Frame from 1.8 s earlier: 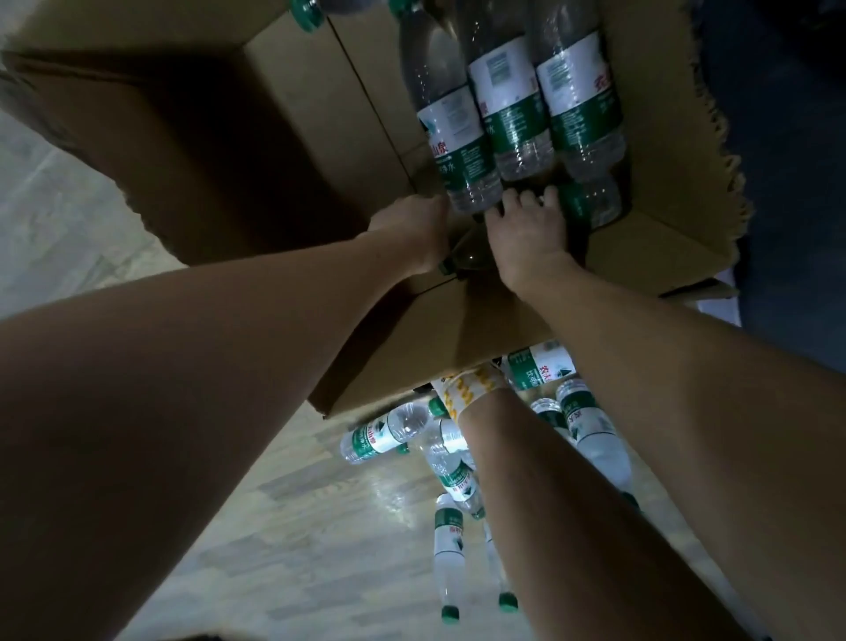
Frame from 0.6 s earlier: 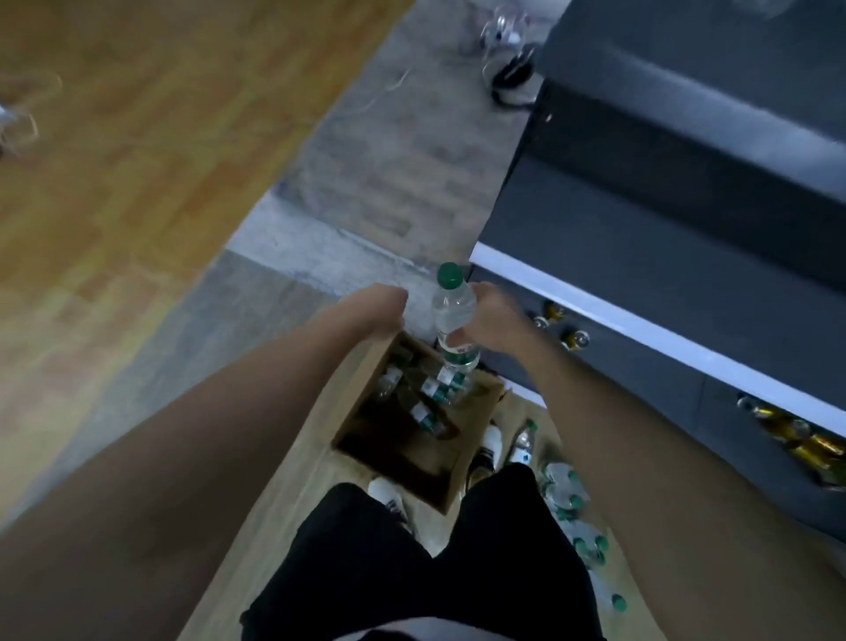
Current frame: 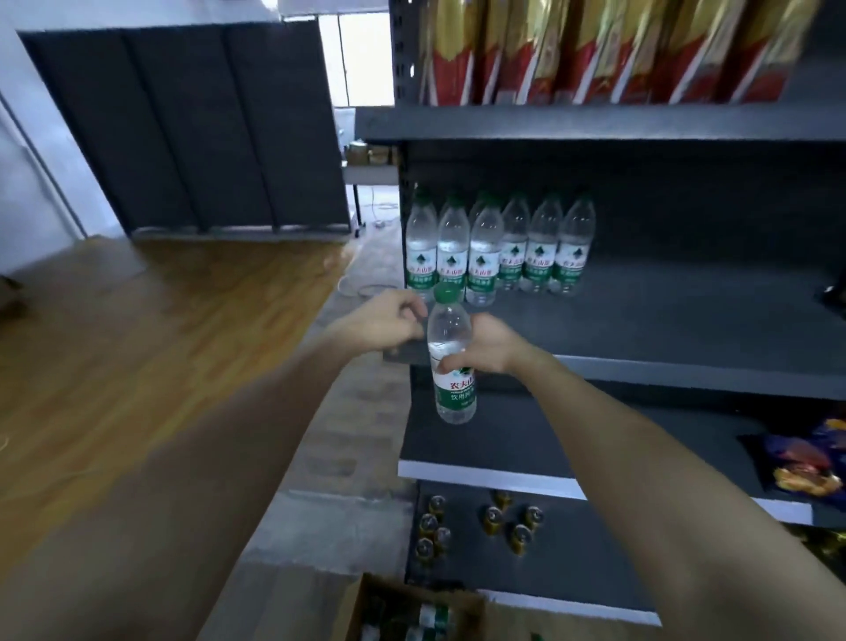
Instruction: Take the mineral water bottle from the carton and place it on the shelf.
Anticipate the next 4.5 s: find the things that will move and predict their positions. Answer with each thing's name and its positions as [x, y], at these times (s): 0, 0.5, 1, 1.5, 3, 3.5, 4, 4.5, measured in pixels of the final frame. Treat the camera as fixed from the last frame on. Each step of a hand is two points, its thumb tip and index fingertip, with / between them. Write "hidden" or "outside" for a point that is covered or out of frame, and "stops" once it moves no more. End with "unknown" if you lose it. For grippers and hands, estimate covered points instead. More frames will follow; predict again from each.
clear water bottle with green cap: [452, 357] [522, 278] [534, 253] [530, 243] [531, 240] [524, 239] stops
left hand: [420, 332]/[423, 324] [547, 233]/[525, 233] [554, 210]/[526, 219] [540, 220]/[545, 202] [519, 243]/[531, 226] [485, 297]/[489, 291] [426, 407]/[426, 407] [388, 519]/[389, 524]
right hand: [436, 375]/[444, 349] [511, 285]/[519, 264] [542, 276]/[548, 262] [548, 276]/[551, 276] [538, 282]/[542, 278] [508, 332]/[509, 329] [458, 430]/[457, 426] [433, 521]/[438, 518]

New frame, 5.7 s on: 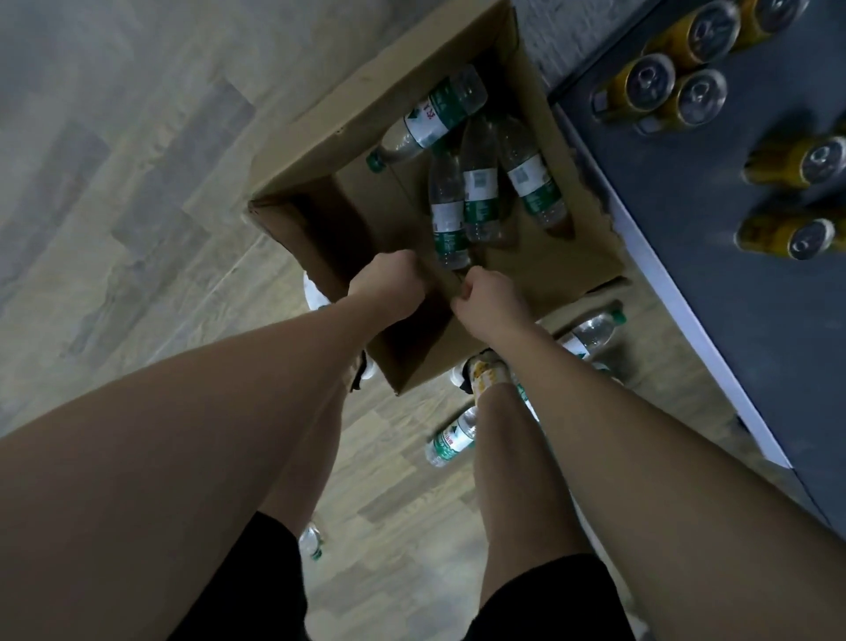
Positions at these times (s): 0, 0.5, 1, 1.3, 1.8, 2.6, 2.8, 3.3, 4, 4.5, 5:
clear water bottle with green cap: [448, 209] [445, 205] [436, 225] [446, 260] [483, 307] hidden hidden hidden hidden hidden hidden
left hand: [416, 273]/[418, 276] [408, 254]/[408, 253] [410, 267]/[410, 266] [395, 278]/[400, 280] [390, 291]/[400, 238] unknown
right hand: [455, 295]/[465, 291] [440, 255]/[469, 241] [415, 262]/[446, 257] [432, 273]/[463, 267] [503, 335]/[560, 290] unknown

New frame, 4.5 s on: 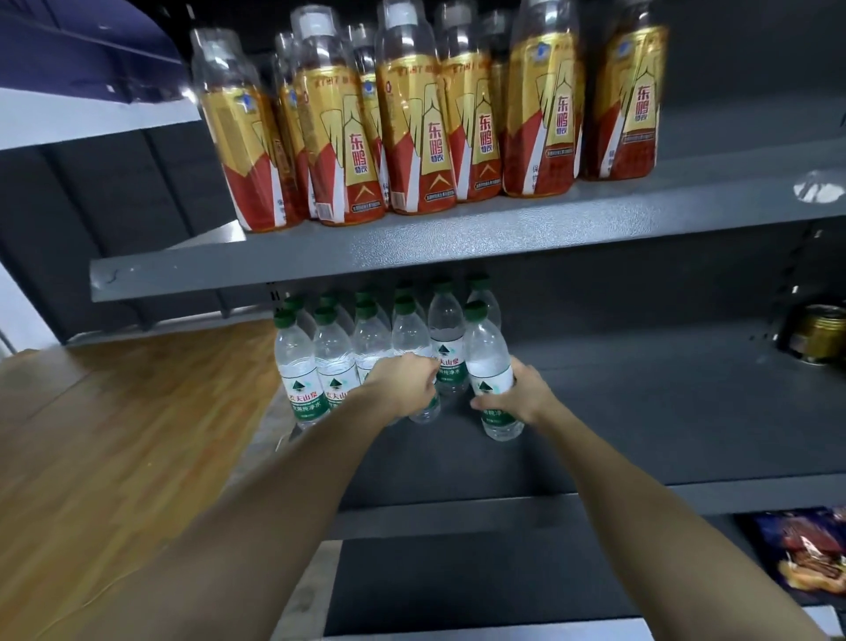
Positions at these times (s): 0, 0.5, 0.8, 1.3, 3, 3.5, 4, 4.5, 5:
clear water bottle with green cap: [490, 371] [478, 358] [475, 360] [456, 355] [455, 363] stops
left hand: [424, 378]/[423, 381] [425, 401]/[424, 405] [433, 408]/[420, 414] [410, 409]/[406, 416] [294, 575]/[280, 585] outside outside outside outside
right hand: [463, 406]/[486, 368] [459, 394]/[487, 367] [460, 404]/[485, 371] [450, 407]/[471, 376] [337, 592]/[339, 587] outside outside outside outside

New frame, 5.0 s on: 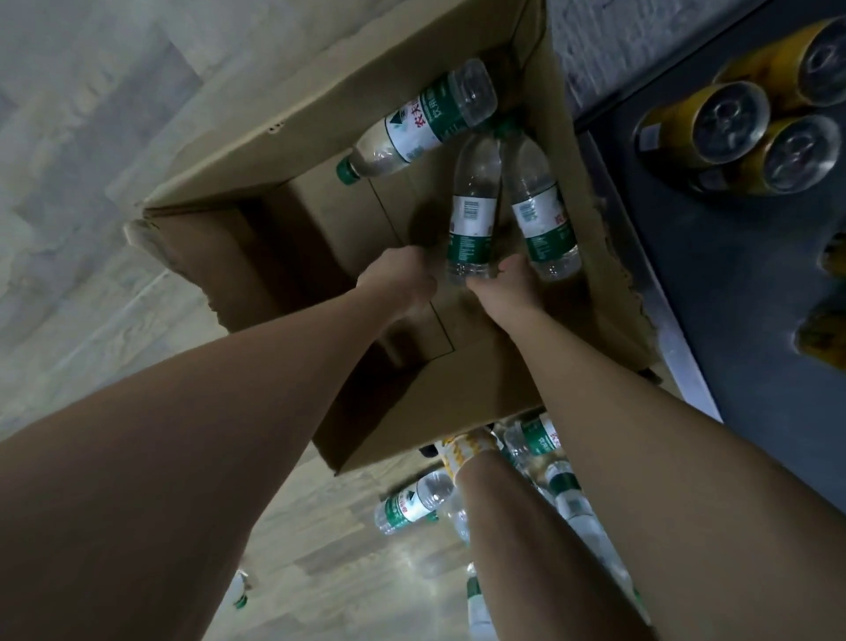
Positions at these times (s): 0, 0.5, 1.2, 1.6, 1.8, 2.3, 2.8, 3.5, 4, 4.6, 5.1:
clear water bottle with green cap: [473, 209] [450, 246] hidden hidden hidden hidden hidden hidden hidden hidden hidden
left hand: [423, 270]/[420, 267] [401, 306]/[400, 300] unknown
right hand: [465, 276]/[497, 261] [426, 281]/[453, 272] unknown

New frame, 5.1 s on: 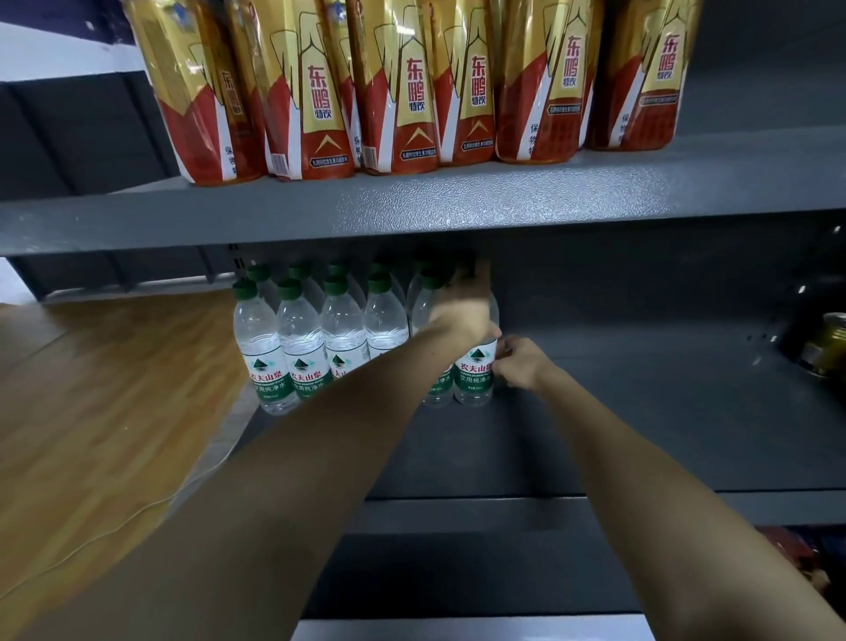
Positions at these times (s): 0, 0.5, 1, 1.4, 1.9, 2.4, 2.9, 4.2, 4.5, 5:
clear water bottle with green cap: outside outside outside outside outside outside outside outside outside [167, 636]
left hand: [495, 336]/[479, 264] [489, 334]/[473, 264] [449, 377]/[448, 348] [316, 501]/[313, 501] outside outside outside outside outside outside
right hand: [495, 369]/[491, 362] [490, 364]/[506, 363] [464, 386]/[469, 388] [360, 500]/[351, 517] outside outside outside outside outside outside

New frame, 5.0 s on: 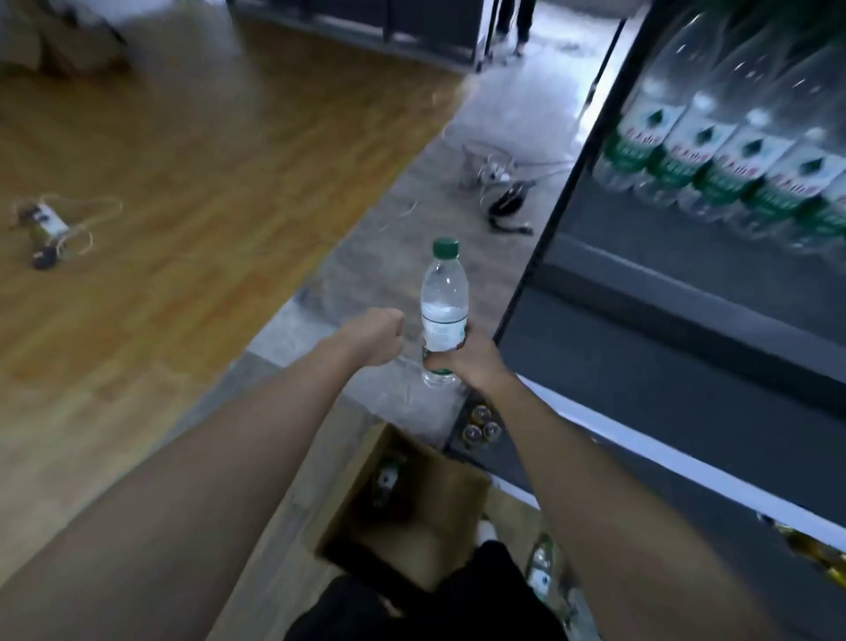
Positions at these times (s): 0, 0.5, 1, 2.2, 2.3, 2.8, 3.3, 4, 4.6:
clear water bottle with green cap: [444, 313] [670, 153] [712, 110] [682, 97] [680, 100] [697, 86] [706, 81] [706, 81] hidden
left hand: [394, 336]/[394, 337] [548, 188]/[552, 195] [664, 102]/[648, 112] [743, 87]/[697, 26] [735, 94]/[704, 11] [759, 82]/[727, 8] [636, 118]/[618, 124] [415, 339]/[413, 345] [366, 428]/[367, 430]
right hand: [428, 367]/[436, 345] [624, 220]/[671, 166] [666, 170]/[719, 118] [646, 168]/[667, 117] [647, 168]/[668, 114] [645, 160]/[664, 136] [655, 147]/[673, 160] [453, 365]/[469, 367] [416, 431]/[418, 427]

